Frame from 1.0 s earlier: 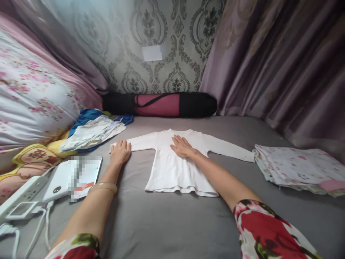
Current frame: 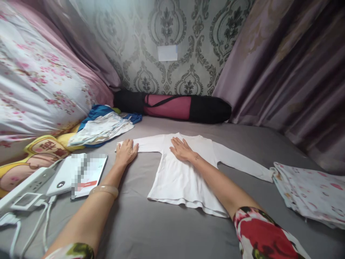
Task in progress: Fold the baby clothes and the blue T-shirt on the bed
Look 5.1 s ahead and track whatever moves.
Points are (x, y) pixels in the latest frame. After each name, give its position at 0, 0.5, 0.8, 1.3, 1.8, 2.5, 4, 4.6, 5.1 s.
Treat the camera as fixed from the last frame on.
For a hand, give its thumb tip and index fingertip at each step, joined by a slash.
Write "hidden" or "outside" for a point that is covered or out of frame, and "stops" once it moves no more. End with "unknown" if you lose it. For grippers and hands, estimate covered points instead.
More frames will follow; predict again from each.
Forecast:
left hand: (137, 145)/(134, 142) (136, 144)/(133, 141) (136, 145)/(133, 140) (144, 164)/(141, 160) (161, 199)/(158, 181) (156, 192)/(156, 183) (153, 193)/(152, 189) (183, 173)/(182, 160) (175, 188)/(174, 169)
right hand: (171, 147)/(171, 140) (175, 150)/(175, 141) (188, 182)/(185, 166) (218, 244)/(204, 214) (225, 216)/(221, 203) (232, 214)/(224, 209) (238, 214)/(233, 222) (194, 164)/(195, 154) (199, 206)/(189, 190)

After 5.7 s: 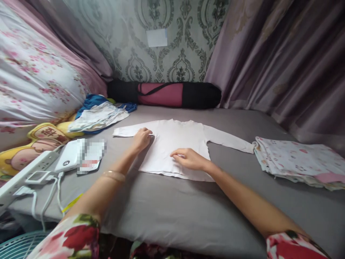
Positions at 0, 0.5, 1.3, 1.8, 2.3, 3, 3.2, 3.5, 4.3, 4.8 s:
left hand: (151, 136)/(154, 136) (148, 132)/(151, 132) (159, 134)/(162, 130) (176, 149)/(175, 140) (168, 162)/(169, 150) (167, 169)/(166, 154) (173, 160)/(170, 158) (197, 146)/(198, 148) (210, 155)/(209, 145) (216, 173)/(209, 157)
right hand: (175, 157)/(169, 158) (157, 140)/(159, 132) (151, 178)/(142, 176) (182, 145)/(183, 137) (176, 176)/(169, 164) (203, 193)/(193, 180) unknown

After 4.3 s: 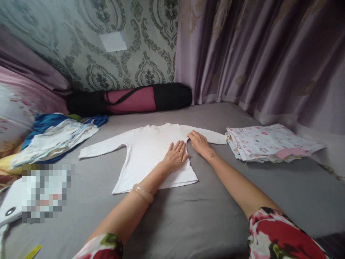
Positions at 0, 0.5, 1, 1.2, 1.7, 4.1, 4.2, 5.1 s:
left hand: (188, 155)/(187, 144) (195, 173)/(188, 157) (202, 205)/(197, 179) (198, 201)/(200, 186) (163, 158)/(162, 150) (178, 133)/(176, 125) (169, 127)/(167, 125) (151, 128)/(149, 129)
right hand: (192, 138)/(188, 138) (193, 139)/(187, 138) (200, 135)/(195, 134) (214, 132)/(210, 132) (218, 136)/(216, 134) (172, 111)/(175, 106) (169, 111)/(173, 107) (178, 124)/(178, 122)

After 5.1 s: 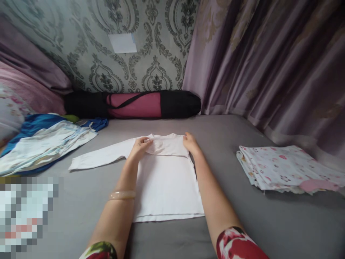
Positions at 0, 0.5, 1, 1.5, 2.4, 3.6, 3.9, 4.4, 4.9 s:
left hand: (156, 140)/(153, 140) (146, 143)/(147, 139) (142, 144)/(144, 138) (144, 145)/(144, 140) (140, 143)/(142, 140) (91, 155)/(84, 154) (87, 157)/(75, 159) (84, 159)/(72, 163) (80, 148)/(76, 148)
right hand: (185, 137)/(184, 133) (173, 142)/(182, 136) (171, 141)/(177, 134) (159, 149)/(161, 141) (144, 151)/(146, 142) (174, 139)/(183, 134) (173, 141)/(183, 135) (165, 139)/(169, 132) (128, 150)/(133, 141)

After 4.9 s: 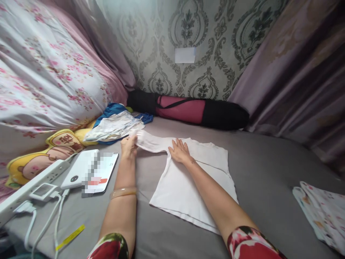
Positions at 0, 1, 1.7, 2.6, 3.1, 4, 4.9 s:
left hand: (138, 135)/(135, 135) (174, 126)/(170, 127) (193, 135)/(189, 135) (174, 140)/(175, 139) (177, 144)/(180, 141) (177, 149)/(180, 144) (188, 148)/(187, 145)
right hand: (169, 147)/(173, 141) (175, 145)/(176, 136) (204, 138)/(192, 141) (209, 149)/(209, 145) (211, 150)/(211, 146) (221, 154)/(220, 149) (191, 153)/(191, 146)

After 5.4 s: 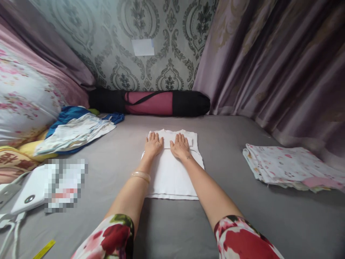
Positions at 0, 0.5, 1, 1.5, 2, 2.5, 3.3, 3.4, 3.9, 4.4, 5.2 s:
white long-sleeved baby shirt: (172, 162) (172, 162) (172, 162) (172, 162) (172, 162) (173, 164) (172, 163) (172, 162) (173, 152) (173, 147) (173, 143)
left hand: (162, 138)/(158, 134) (161, 141)/(156, 134) (160, 141)/(156, 135) (155, 156)/(154, 147) (143, 186)/(147, 173) (134, 201)/(140, 193) (133, 189)/(138, 186) (133, 184)/(137, 180) (141, 153)/(143, 152) (146, 140)/(148, 139) (150, 133)/(150, 133)
right hand: (171, 141)/(178, 135) (181, 145)/(182, 137) (181, 145)/(182, 137) (186, 161)/(186, 150) (200, 193)/(193, 179) (212, 205)/(203, 197) (214, 195)/(205, 194) (213, 191)/(205, 189) (208, 158)/(203, 156) (201, 143)/(198, 142) (198, 135)/(196, 135)

